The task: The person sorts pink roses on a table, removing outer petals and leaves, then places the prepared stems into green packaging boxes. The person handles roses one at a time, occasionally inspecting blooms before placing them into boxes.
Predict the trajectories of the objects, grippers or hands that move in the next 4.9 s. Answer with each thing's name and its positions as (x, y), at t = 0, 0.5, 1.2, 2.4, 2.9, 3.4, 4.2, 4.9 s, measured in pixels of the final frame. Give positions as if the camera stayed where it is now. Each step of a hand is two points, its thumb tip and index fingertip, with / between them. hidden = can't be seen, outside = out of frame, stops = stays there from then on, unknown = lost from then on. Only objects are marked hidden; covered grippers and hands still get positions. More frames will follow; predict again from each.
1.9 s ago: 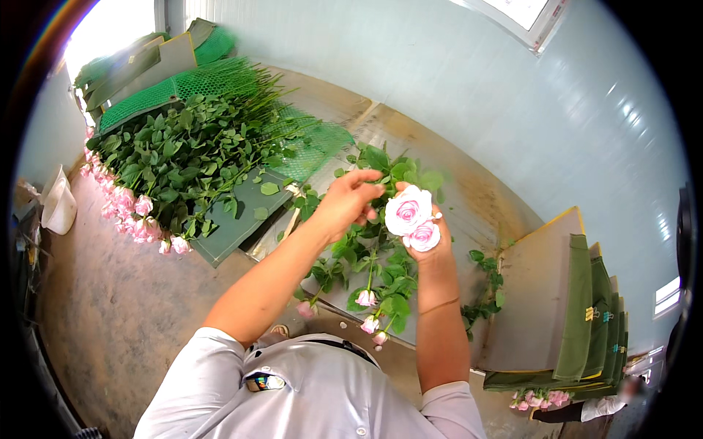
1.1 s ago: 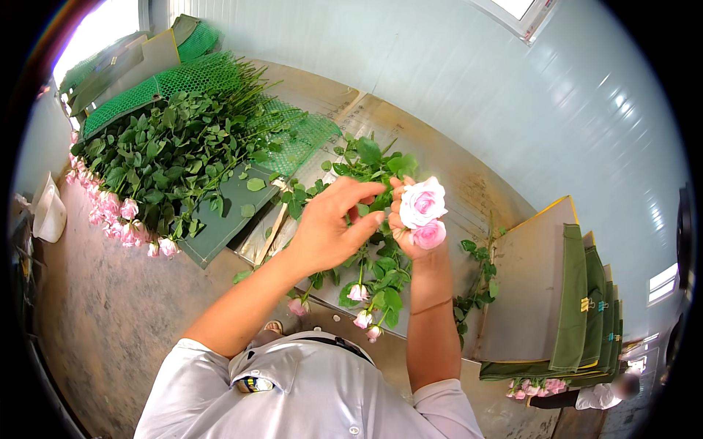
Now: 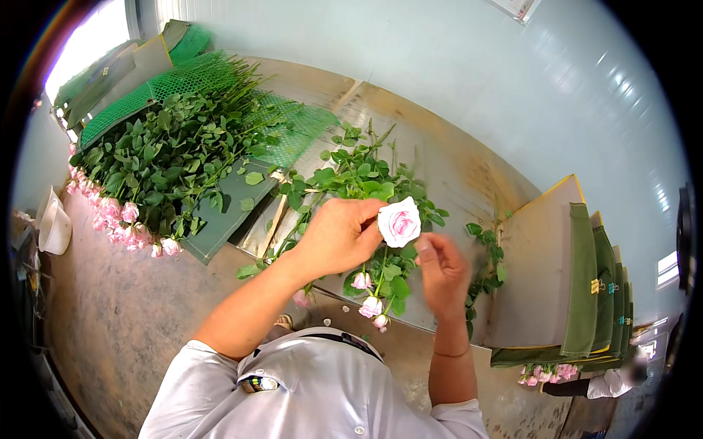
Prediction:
pink rose with large open bloom: (399, 221) (398, 222) (388, 240) (392, 243) (391, 247) (372, 246) (382, 248) (401, 227)
left hand: (382, 222)/(384, 223) (386, 224)/(394, 215) (382, 239)/(396, 228) (380, 242)/(398, 234) (378, 247)/(397, 238) (362, 249)/(374, 245) (375, 258)/(394, 247) (272, 275)/(266, 249)
right hand: (421, 244)/(419, 243) (424, 239)/(424, 235) (414, 254)/(415, 250) (411, 273)/(424, 256) (408, 264)/(413, 251) (442, 272)/(436, 266) (391, 215)/(372, 223) (387, 242)/(383, 246)

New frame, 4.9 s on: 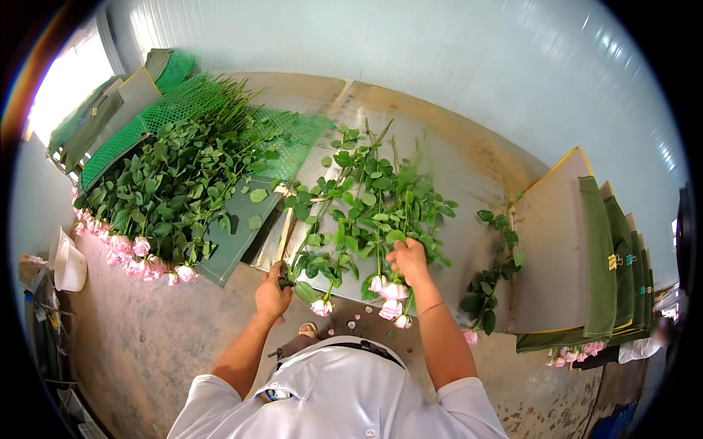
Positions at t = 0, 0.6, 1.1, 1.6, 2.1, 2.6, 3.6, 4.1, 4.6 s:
long-stemmed pink rose: (299, 255) (285, 202) hidden hidden hidden hidden hidden hidden hidden
small bunch of open pink roses: hidden hidden (422, 243) (483, 249) (509, 242) (491, 230) (485, 212) (485, 225) (453, 249)
few leafy pink rosebud stems: (395, 230) (395, 230) (395, 230) (395, 230) (395, 230) (395, 230) (416, 232) (418, 235) (402, 231)
few long leafy pink roses: (346, 214) (346, 214) (346, 214) (346, 214) (374, 219) (346, 209) stops
left hand: (288, 290)/(279, 265) (285, 268)/(288, 234) (408, 272)/(407, 257) (389, 253)/(374, 225) (327, 260)/(320, 236) (464, 245)/(464, 231) (403, 285)/(398, 277) (396, 290)/(395, 267) (387, 258)/(380, 250)
right hand: (397, 242)/(393, 247) (413, 251)/(415, 247) (428, 270)/(426, 272) (491, 234)/(479, 232) (517, 218)/(511, 231) (497, 208)/(485, 220) (485, 201)/(475, 193) (500, 206)/(469, 208) (443, 280)/(441, 279)

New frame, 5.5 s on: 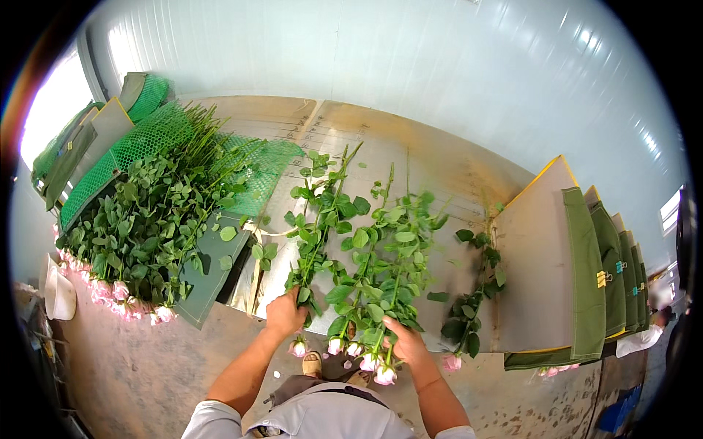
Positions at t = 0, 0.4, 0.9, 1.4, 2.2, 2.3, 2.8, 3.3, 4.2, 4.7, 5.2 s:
small bunch of open pink roses: (400, 274) (384, 273) (383, 279) (381, 266) (376, 257) (378, 256) (361, 261) (453, 272) (405, 269) (473, 277) (636, 386)
few leafy pink rosebud stems: (362, 269) (362, 269) (362, 269) (362, 269) (362, 269) (362, 269) (362, 269) (362, 269) (388, 271) (417, 272) (446, 297)
few long leafy pink roses: (315, 236) (305, 239) (319, 242) (324, 238) (319, 236) (317, 234) (338, 244) (332, 247) (313, 260) stops
left hand: (303, 311)/(295, 290) (286, 292)/(295, 290) (307, 284)/(308, 283) (310, 282)/(312, 284) (309, 287)/(312, 288) (307, 276)/(311, 281) (331, 288)/(336, 281) (297, 291)/(297, 275) (371, 314)/(359, 302) (386, 319)/(377, 302) (414, 314)/(415, 303)
right hand: (387, 320)/(385, 313) (372, 315)/(373, 304) (368, 316)/(371, 306) (356, 299)/(363, 297) (358, 291)/(362, 279) (361, 290)/(366, 278) (341, 283)/(344, 274) (425, 320)/(430, 315) (406, 303)/(404, 297) (473, 315)/(473, 306) (610, 400)/(612, 398)

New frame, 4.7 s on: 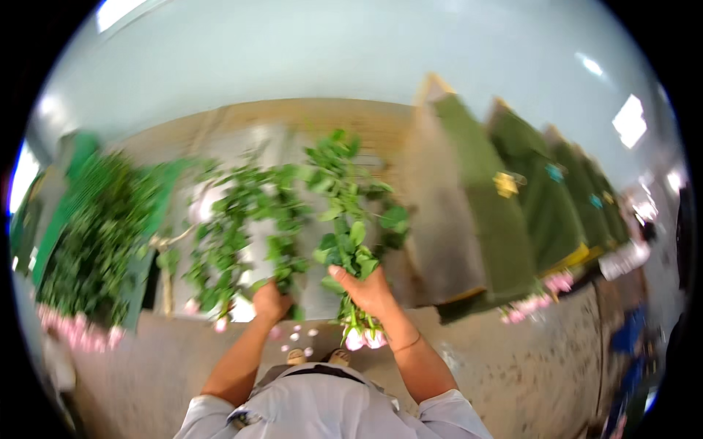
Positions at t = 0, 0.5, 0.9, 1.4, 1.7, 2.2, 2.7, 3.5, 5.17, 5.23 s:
small bunch of open pink roses: (354, 230) (629, 312) (623, 268) (559, 273) stops
few leafy pink rosebud stems: (283, 241) (311, 260) (331, 291) (393, 215) (353, 215) (216, 228) (179, 241) (155, 249) (267, 248) (273, 264)
left hand: (286, 297)/(275, 283) (298, 285)/(300, 274) (309, 263)/(304, 254) (346, 229)/(345, 221) (321, 215)/(325, 207) (217, 202)/(229, 191) (186, 222)/(192, 212) (179, 230)/(179, 218) (286, 278)/(291, 277) (282, 285)/(286, 282)
right hand: (335, 271)/(339, 261) (592, 339)/(597, 334) (610, 277)/(614, 275) (587, 263)/(590, 257) (585, 286)/(585, 280) (425, 326)/(423, 311) (213, 291)/(214, 284) (184, 289)/(189, 289) (287, 247)/(288, 261) (287, 259)/(287, 266)

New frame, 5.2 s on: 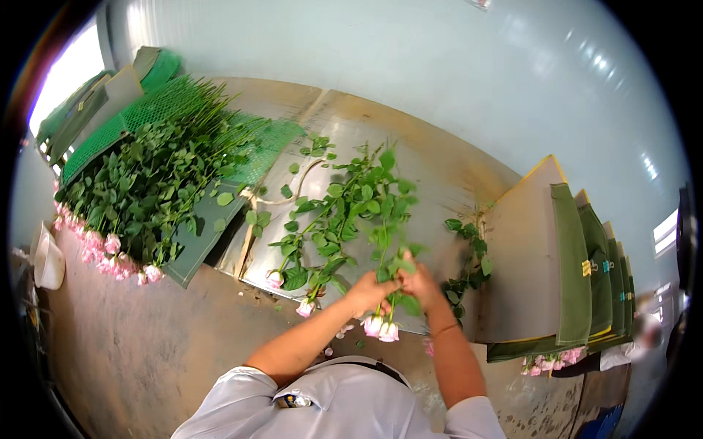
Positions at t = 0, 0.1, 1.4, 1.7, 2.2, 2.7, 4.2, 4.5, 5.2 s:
few leafy pink rosebud stems: (388, 252) (384, 269) (433, 271) (561, 312) (568, 312) (541, 339) (541, 339) (541, 339) hidden
few long leafy pink roses: (324, 230) (324, 230) (387, 245) (396, 248) (524, 301) (586, 313) hidden hidden hidden
left hand: (398, 286)/(396, 285) (389, 291)/(387, 288) (379, 293)/(383, 277) (410, 305)/(403, 280) (532, 351)/(523, 313) (546, 376)/(554, 360) (195, 280)/(191, 271) unknown
right hand: (402, 258)/(395, 270) (393, 268)/(388, 274) (434, 280)/(430, 269) (569, 368)/(566, 357) (575, 319)/(573, 316) (577, 367)/(584, 351) (340, 364)/(339, 364) (277, 327)/(274, 323) (181, 258)/(182, 255)

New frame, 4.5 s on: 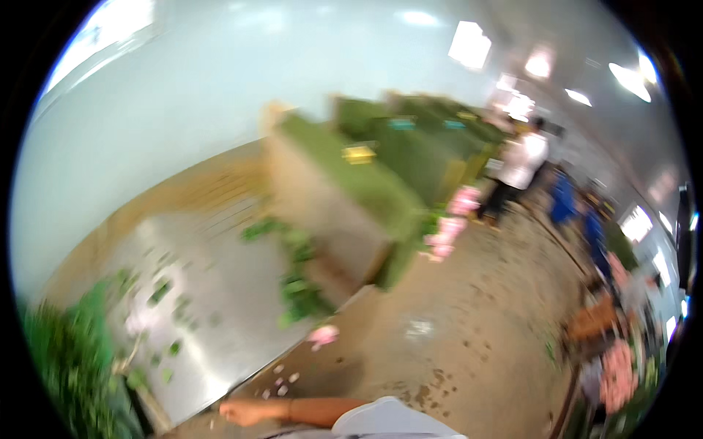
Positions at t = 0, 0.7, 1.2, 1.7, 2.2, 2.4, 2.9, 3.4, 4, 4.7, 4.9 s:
large bundle of pink roses: hidden (99, 408) (95, 404) (95, 397) (95, 372) (88, 370) (111, 366) (111, 354) (120, 371) (139, 371) (132, 364)
right hand: (232, 413)/(230, 412) (133, 418)/(134, 416) (93, 408)/(103, 407) (89, 406)/(110, 406) (110, 392)/(104, 385) (98, 383)/(95, 380) (137, 387)/(128, 373) (135, 379)/(130, 350) (140, 378)/(137, 357) (157, 371)/(152, 359) (150, 364)/(146, 357)

